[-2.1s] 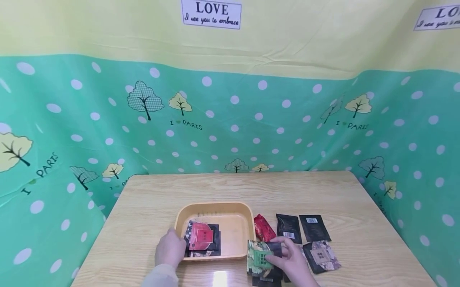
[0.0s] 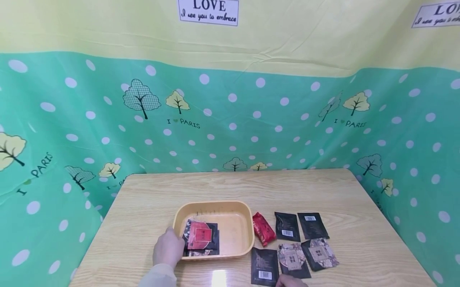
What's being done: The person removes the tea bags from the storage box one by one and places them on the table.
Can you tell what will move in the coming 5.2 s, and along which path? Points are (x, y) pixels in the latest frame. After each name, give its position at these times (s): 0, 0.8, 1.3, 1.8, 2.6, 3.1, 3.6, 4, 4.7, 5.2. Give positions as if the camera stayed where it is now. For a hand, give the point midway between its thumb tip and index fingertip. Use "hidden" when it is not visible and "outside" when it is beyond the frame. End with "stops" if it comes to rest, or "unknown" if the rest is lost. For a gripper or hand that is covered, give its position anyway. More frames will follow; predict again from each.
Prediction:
bright red and black tea bag: (203, 236) (203, 236) (203, 236) (203, 236) (202, 236) (202, 236) (202, 236) (201, 238) (200, 235) (214, 216)

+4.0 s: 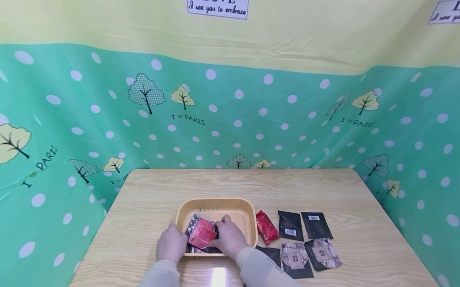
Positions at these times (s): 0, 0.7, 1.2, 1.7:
bright red and black tea bag: (204, 234) (203, 232) (217, 213) (237, 213)
right hand: (209, 237) (206, 236) (218, 220) (241, 216)

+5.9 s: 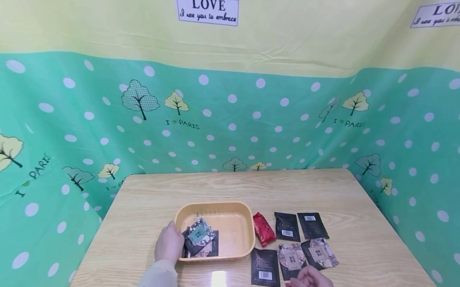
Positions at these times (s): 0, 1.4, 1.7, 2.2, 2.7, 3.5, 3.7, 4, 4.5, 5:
bright red and black tea bag: (289, 285) (302, 283) stops
beige floral and black tea bag: (207, 248) (207, 248) (207, 248) (207, 248) (207, 248) (204, 250) (204, 246) (207, 238) (216, 227) (229, 222)
right hand: (291, 282) (231, 244) (221, 241) (209, 240) (203, 237) (204, 241) (206, 241) (209, 235) (219, 224) (235, 218)

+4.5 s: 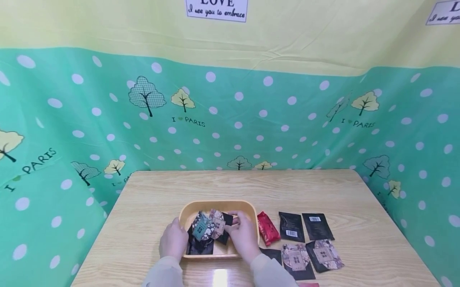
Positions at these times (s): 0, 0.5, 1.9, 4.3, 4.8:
beige floral and black tea bag: (220, 226) (234, 221) (277, 225) hidden (341, 285)
right hand: (223, 223) (239, 217) (290, 220) unknown

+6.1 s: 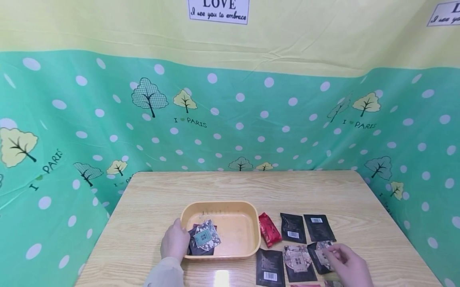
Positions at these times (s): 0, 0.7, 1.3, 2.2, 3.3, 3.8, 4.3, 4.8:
teal floral and black tea bag: (204, 237) (204, 237) (204, 237) (204, 237) (200, 237) (201, 230) (207, 222) (218, 217)
right hand: (325, 253) (298, 239) (265, 233) (220, 235) (207, 239) (203, 241) (211, 233) (224, 228)

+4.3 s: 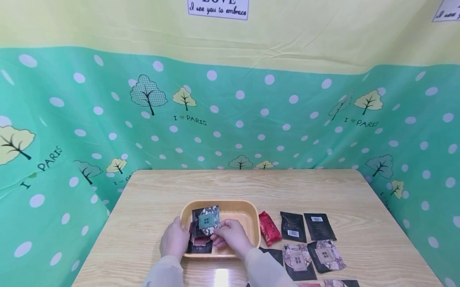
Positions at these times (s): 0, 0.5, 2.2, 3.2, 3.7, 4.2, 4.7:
teal floral and black tea bag: (206, 221) (217, 216) hidden hidden hidden (226, 285) (226, 285)
right hand: (211, 232) (223, 227) unknown

